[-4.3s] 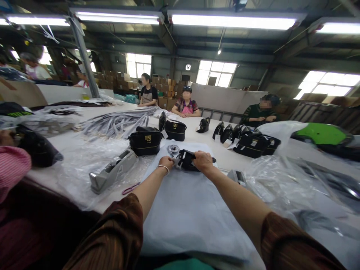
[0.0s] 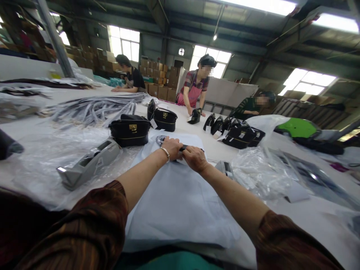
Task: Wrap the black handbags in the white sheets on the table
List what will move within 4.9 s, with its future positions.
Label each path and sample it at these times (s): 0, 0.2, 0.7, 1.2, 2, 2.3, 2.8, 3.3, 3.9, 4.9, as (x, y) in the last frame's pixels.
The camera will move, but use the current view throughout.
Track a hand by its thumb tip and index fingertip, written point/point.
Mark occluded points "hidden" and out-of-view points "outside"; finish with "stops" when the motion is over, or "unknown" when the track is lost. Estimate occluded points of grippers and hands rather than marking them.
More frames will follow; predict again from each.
black handbag: (181, 152) (183, 153) (185, 156) (182, 161) (179, 162) (179, 163) (175, 161) (174, 164) stops
small white square pad: hidden hidden (191, 166) (188, 173) (183, 184) (183, 184) (183, 184) (183, 184) hidden hidden
left hand: (182, 159)/(181, 148) (183, 158)/(182, 149) (181, 164)/(181, 155) (178, 175)/(181, 172) (173, 175)/(178, 172) (174, 175)/(179, 172) (167, 175)/(173, 174) (175, 173)/(176, 167) (178, 175)/(181, 158) (177, 171)/(179, 156)
right hand: (182, 154)/(184, 155) (187, 159)/(185, 148) (193, 164)/(193, 158) (194, 178)/(190, 172) (188, 164)/(193, 158) (188, 165)/(194, 160) (184, 166)/(191, 160) (183, 168)/(187, 160) (187, 152)/(188, 147) (166, 143)/(168, 142)

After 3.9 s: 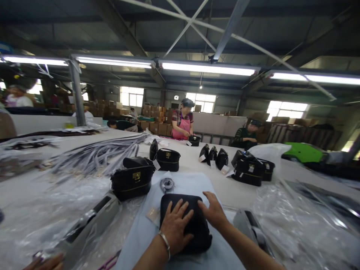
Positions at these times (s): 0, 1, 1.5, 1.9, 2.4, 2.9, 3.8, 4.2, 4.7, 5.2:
coiled gray strap with clasp: (167, 184) (172, 184) (181, 169) (173, 172) (163, 176) stops
white wrapping sheet: (183, 240) (183, 240) (183, 240) (183, 240) (183, 240) (182, 237) (181, 242) (189, 260) outside outside
small tan paper tag: (153, 214) (153, 214) (153, 214) (153, 214) (153, 214) (153, 214) (153, 214) (153, 214) (149, 221) (144, 228)
left hand: (195, 240)/(195, 211) (193, 233)/(192, 209) (193, 233)/(192, 208) (194, 233)/(192, 208) (193, 232)/(192, 208) (194, 233)/(192, 208) (188, 229)/(190, 214) (186, 236)/(191, 218) (157, 228)/(161, 211) (146, 236)/(152, 222)
right hand: (200, 201)/(200, 193) (172, 188)/(175, 185) (180, 170)/(181, 168) unknown

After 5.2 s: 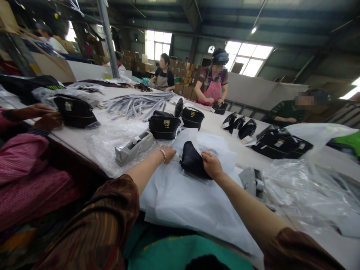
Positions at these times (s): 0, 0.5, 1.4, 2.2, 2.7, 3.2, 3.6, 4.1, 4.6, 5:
white wrapping sheet: (195, 182) (195, 182) (200, 180) (202, 184) (204, 185) (205, 184) (206, 180) stops
small tan paper tag: (169, 156) (165, 159) hidden (162, 158) stops
left hand: (170, 160)/(174, 155) (159, 161)/(159, 160) (176, 156)/(177, 159) (194, 175)/(203, 164) (191, 175)/(201, 165) (193, 175)/(202, 166) (190, 171)/(200, 168) (201, 167)/(206, 159) (197, 177)/(204, 170) (197, 177)/(204, 170)
right hand: (204, 158)/(199, 155) (203, 159)/(199, 155) (202, 169)/(200, 169) (200, 172)/(199, 174) (215, 176)/(213, 175) (211, 180)/(210, 184) (204, 153)/(206, 145) (196, 166)/(198, 153) (209, 195)/(203, 186) (209, 225)/(205, 222)

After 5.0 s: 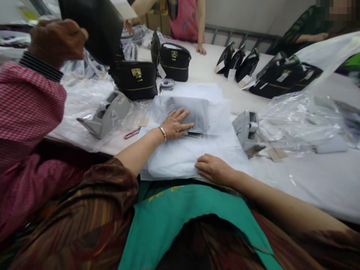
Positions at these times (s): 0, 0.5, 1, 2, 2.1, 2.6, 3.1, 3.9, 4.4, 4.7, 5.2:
white wrapping sheet: (190, 141) (191, 142) (189, 139) (186, 119) (184, 117) (177, 113) (176, 117) (188, 115) (192, 116) (195, 118) (191, 116)
left hand: (186, 133)/(193, 125) (186, 133)/(193, 125) (186, 133)/(193, 125) (181, 109)/(187, 109) (175, 101)/(183, 101) (150, 91)/(165, 101) (147, 110)/(148, 116) (187, 121)/(190, 105) stops
right hand: (199, 172)/(196, 170) (189, 175)/(187, 172) (187, 158)/(186, 159) (187, 102)/(183, 105) (185, 101)/(182, 103) (186, 102)/(185, 104) (185, 103)/(187, 104) (204, 82)/(201, 89) unknown

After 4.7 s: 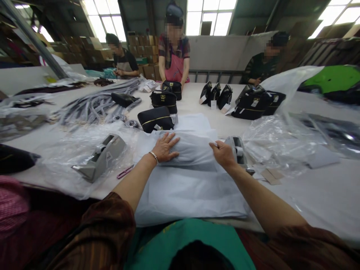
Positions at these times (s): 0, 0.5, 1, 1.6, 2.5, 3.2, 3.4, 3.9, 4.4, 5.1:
white wrapping sheet: (183, 151) (181, 149) (181, 150) (170, 151) stops
left hand: (178, 154)/(178, 138) (178, 154)/(178, 139) (179, 155)/(178, 139) (179, 156)/(180, 138) (151, 132)/(154, 133) (155, 130)/(153, 134) (153, 130)/(153, 131) (148, 127)/(150, 129) (153, 129)/(154, 131) (155, 127)/(154, 132)
right hand: (209, 143)/(212, 149) (208, 139)/(214, 134) (218, 144)/(219, 138) (176, 147)/(180, 136) stops

